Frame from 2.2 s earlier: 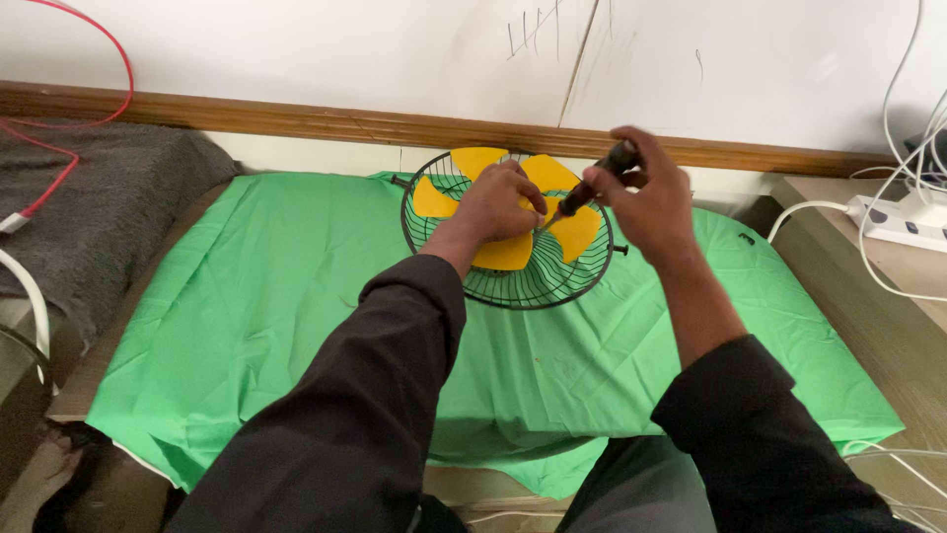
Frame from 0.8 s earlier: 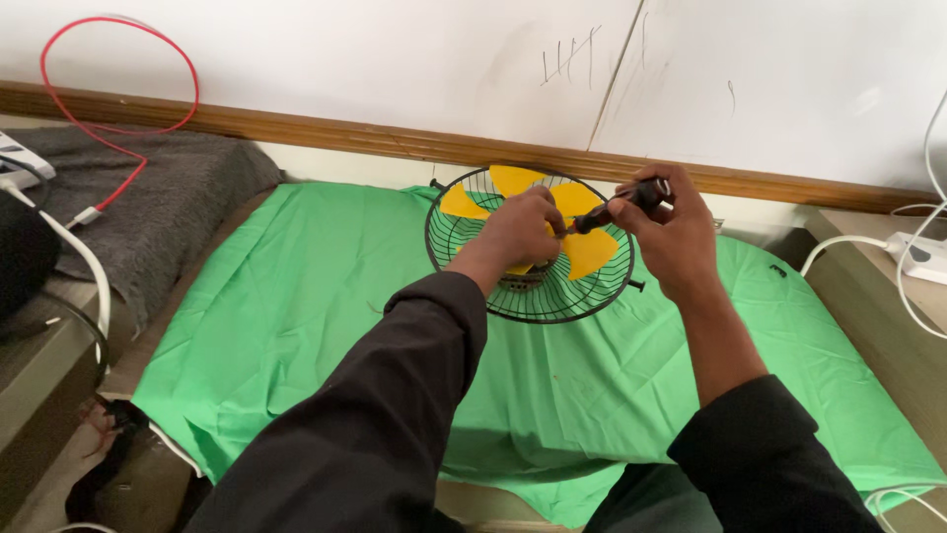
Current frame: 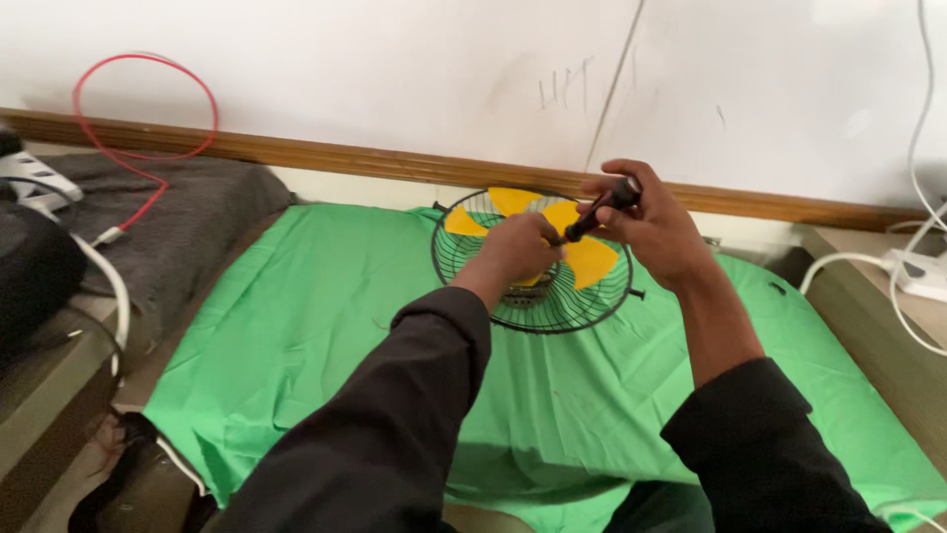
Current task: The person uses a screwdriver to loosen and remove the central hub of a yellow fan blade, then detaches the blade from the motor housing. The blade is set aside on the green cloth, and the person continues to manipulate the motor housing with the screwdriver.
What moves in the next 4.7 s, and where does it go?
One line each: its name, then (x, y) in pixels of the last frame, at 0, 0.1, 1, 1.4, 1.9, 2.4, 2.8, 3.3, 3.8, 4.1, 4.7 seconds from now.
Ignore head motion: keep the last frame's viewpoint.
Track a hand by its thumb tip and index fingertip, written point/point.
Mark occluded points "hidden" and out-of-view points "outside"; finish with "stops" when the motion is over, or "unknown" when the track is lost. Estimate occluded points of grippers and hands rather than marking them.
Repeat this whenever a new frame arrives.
right hand: (602, 213)/(603, 170) (597, 209)/(603, 172) (597, 209)/(618, 167) (597, 200)/(621, 176) (604, 210)/(624, 180) (608, 203)/(629, 181) (604, 206)/(624, 167) (610, 200)/(630, 167) (606, 203)/(616, 158) (600, 199)/(629, 159) (613, 212)/(629, 163)

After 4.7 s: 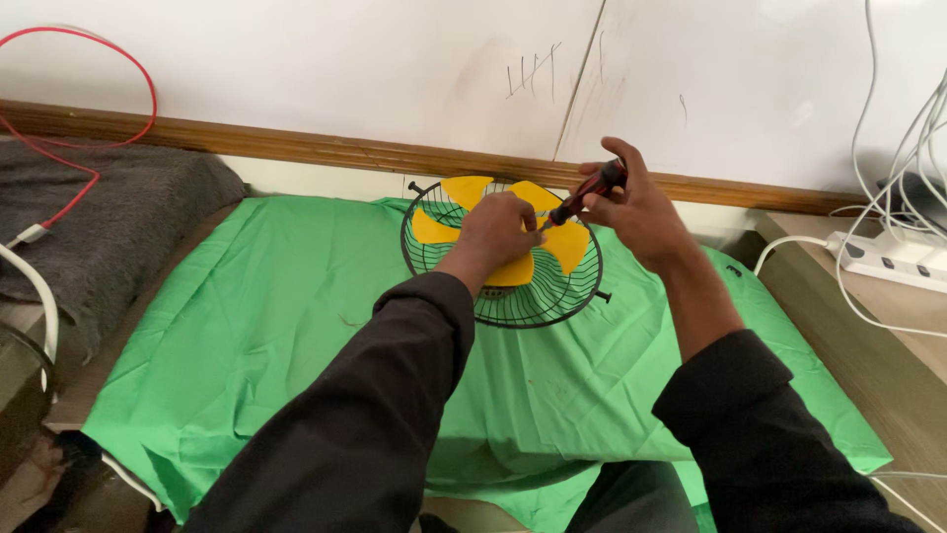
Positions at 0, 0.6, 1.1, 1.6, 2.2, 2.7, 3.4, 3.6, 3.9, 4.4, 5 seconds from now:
black and red screwdriver: (565, 210) (563, 208) (567, 213) (558, 209) (561, 209) (558, 209) (561, 210) (561, 209) (561, 209) (564, 208) (584, 207)
left hand: (543, 241)/(530, 232) (542, 241)/(535, 232) (547, 247)/(534, 237) (540, 239)/(532, 231) (542, 237)/(529, 233) (543, 242)/(527, 235) (543, 240)/(527, 235) (544, 244)/(526, 237) (542, 242)/(530, 234) (542, 240)/(528, 222) (515, 215)/(521, 197)
right hand: (585, 196)/(599, 146) (582, 194)/(589, 142) (589, 199)/(598, 154) (570, 188)/(585, 159) (569, 181)/(588, 156) (565, 183)/(589, 156) (569, 185)/(602, 140) (584, 193)/(596, 134) (573, 187)/(602, 139) (572, 183)/(596, 152) (608, 179)/(624, 165)

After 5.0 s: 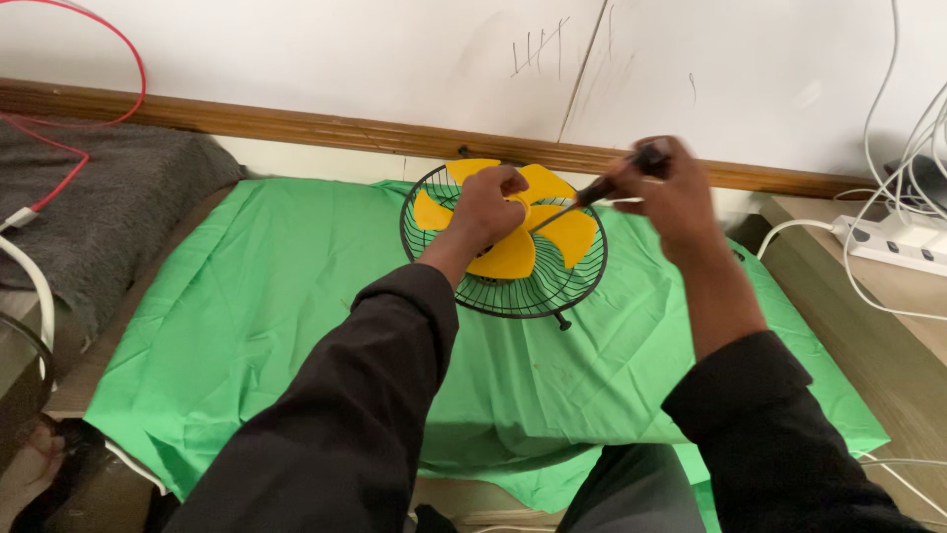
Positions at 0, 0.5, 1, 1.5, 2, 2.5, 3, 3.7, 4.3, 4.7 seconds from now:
black and red screwdriver: (592, 192) (612, 246) (534, 294) stops
yellow fan blade: (505, 215) (504, 217) (508, 216) (500, 217) (495, 214) (492, 211) (522, 179) (673, 224) (674, 264) (674, 264)
left hand: (519, 201)/(524, 183) (489, 205)/(466, 202) (496, 202)/(473, 200) (518, 205)/(507, 214) (514, 201)/(484, 221) (434, 155)/(413, 151) (453, 193)/(480, 195) (514, 222)/(512, 215) (511, 188)/(496, 188) (432, 207)/(414, 197)
right hand: (615, 164)/(632, 149) (631, 250)/(645, 248) (630, 238)/(630, 236) (508, 206)/(531, 214) (513, 203)/(518, 208) (506, 204)/(513, 212) (545, 173)/(545, 189) (671, 229)/(661, 238) (586, 290)/(582, 282) (532, 315)/(551, 308)

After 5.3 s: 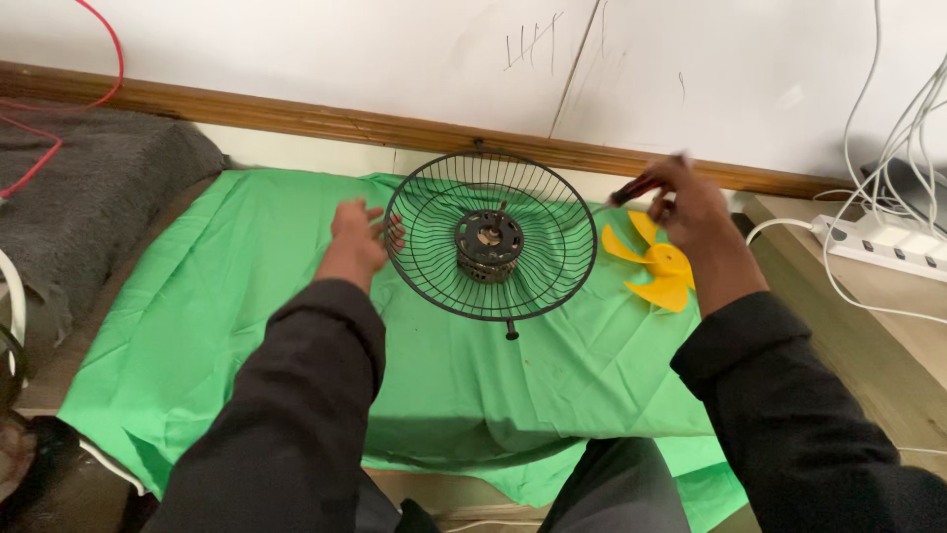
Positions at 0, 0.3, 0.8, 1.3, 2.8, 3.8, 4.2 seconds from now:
black and red screwdriver: (629, 191) (649, 148) (565, 164) (555, 170) (550, 172) (541, 163) (569, 158)
black wire fan guard with motor: (490, 238) (498, 241) (497, 238) (506, 256) (504, 258) (494, 253) (494, 258)
left hand: (360, 203)/(381, 211) (426, 268)/(410, 249) (522, 280)/(495, 223) (511, 302)/(487, 238) (524, 248)/(507, 224) (514, 241)/(505, 213) (514, 245)/(497, 209)
right hand: (659, 169)/(664, 173) (688, 98)/(679, 121) (605, 127)/(592, 140) (591, 130)/(581, 147) (573, 141)/(591, 100) (556, 136)/(572, 101) (597, 127)/(615, 89)

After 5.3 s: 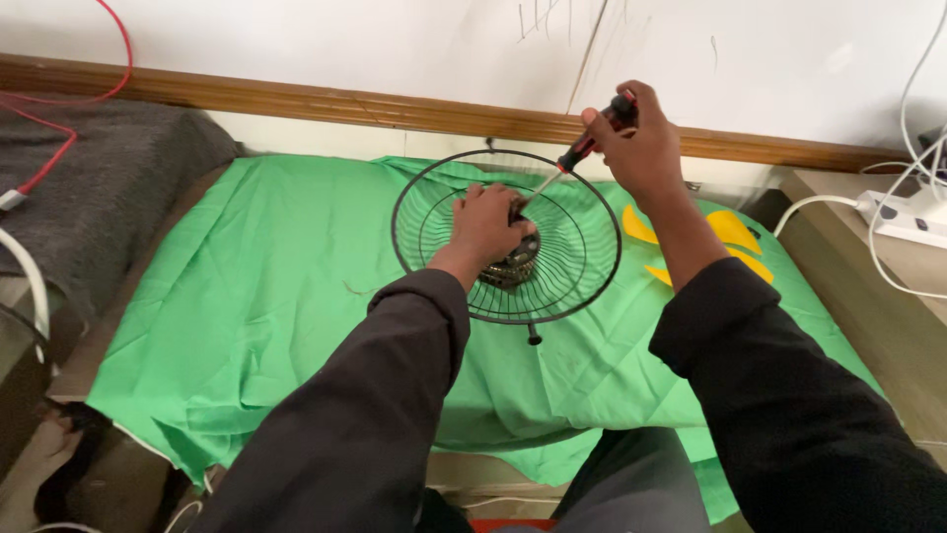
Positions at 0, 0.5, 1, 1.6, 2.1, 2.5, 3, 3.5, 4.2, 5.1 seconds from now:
black and red screwdriver: (574, 154) (552, 150) (566, 158) (571, 156) (569, 154) (570, 157) (567, 163) (569, 166) (574, 165) (576, 165)
right hand: (588, 115)/(614, 91) (571, 123)/(588, 76) (594, 132)/(612, 89) (592, 126)/(614, 86) (583, 126)/(608, 82) (591, 125)/(612, 89) (592, 129)/(611, 92) (592, 136)/(614, 104) (607, 133)/(625, 96) (594, 132)/(623, 98)

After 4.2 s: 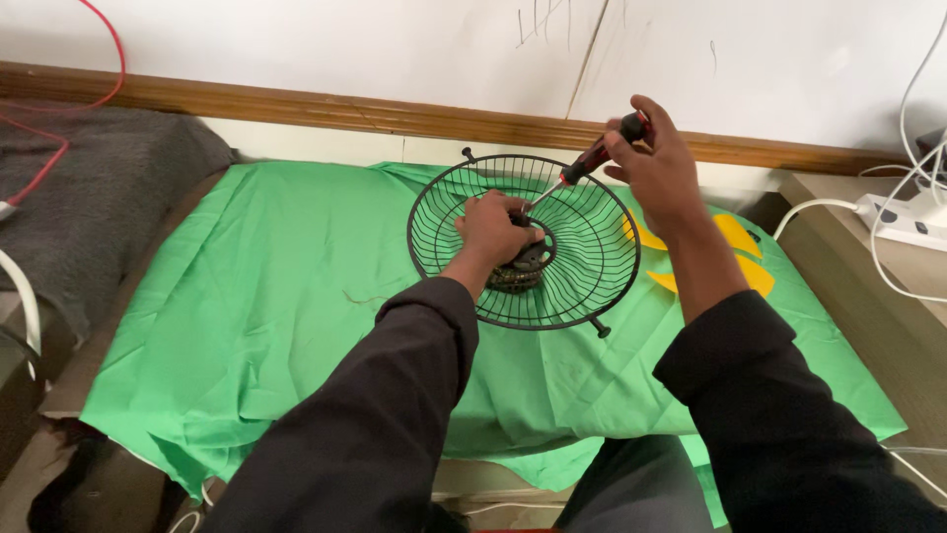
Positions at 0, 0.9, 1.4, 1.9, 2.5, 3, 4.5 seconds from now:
left hand: (542, 238)/(530, 211) (542, 243)/(523, 214) (535, 236)/(525, 212) (531, 219)/(529, 209) (531, 205)/(533, 207) (527, 206)/(532, 203) (536, 219)/(537, 206)

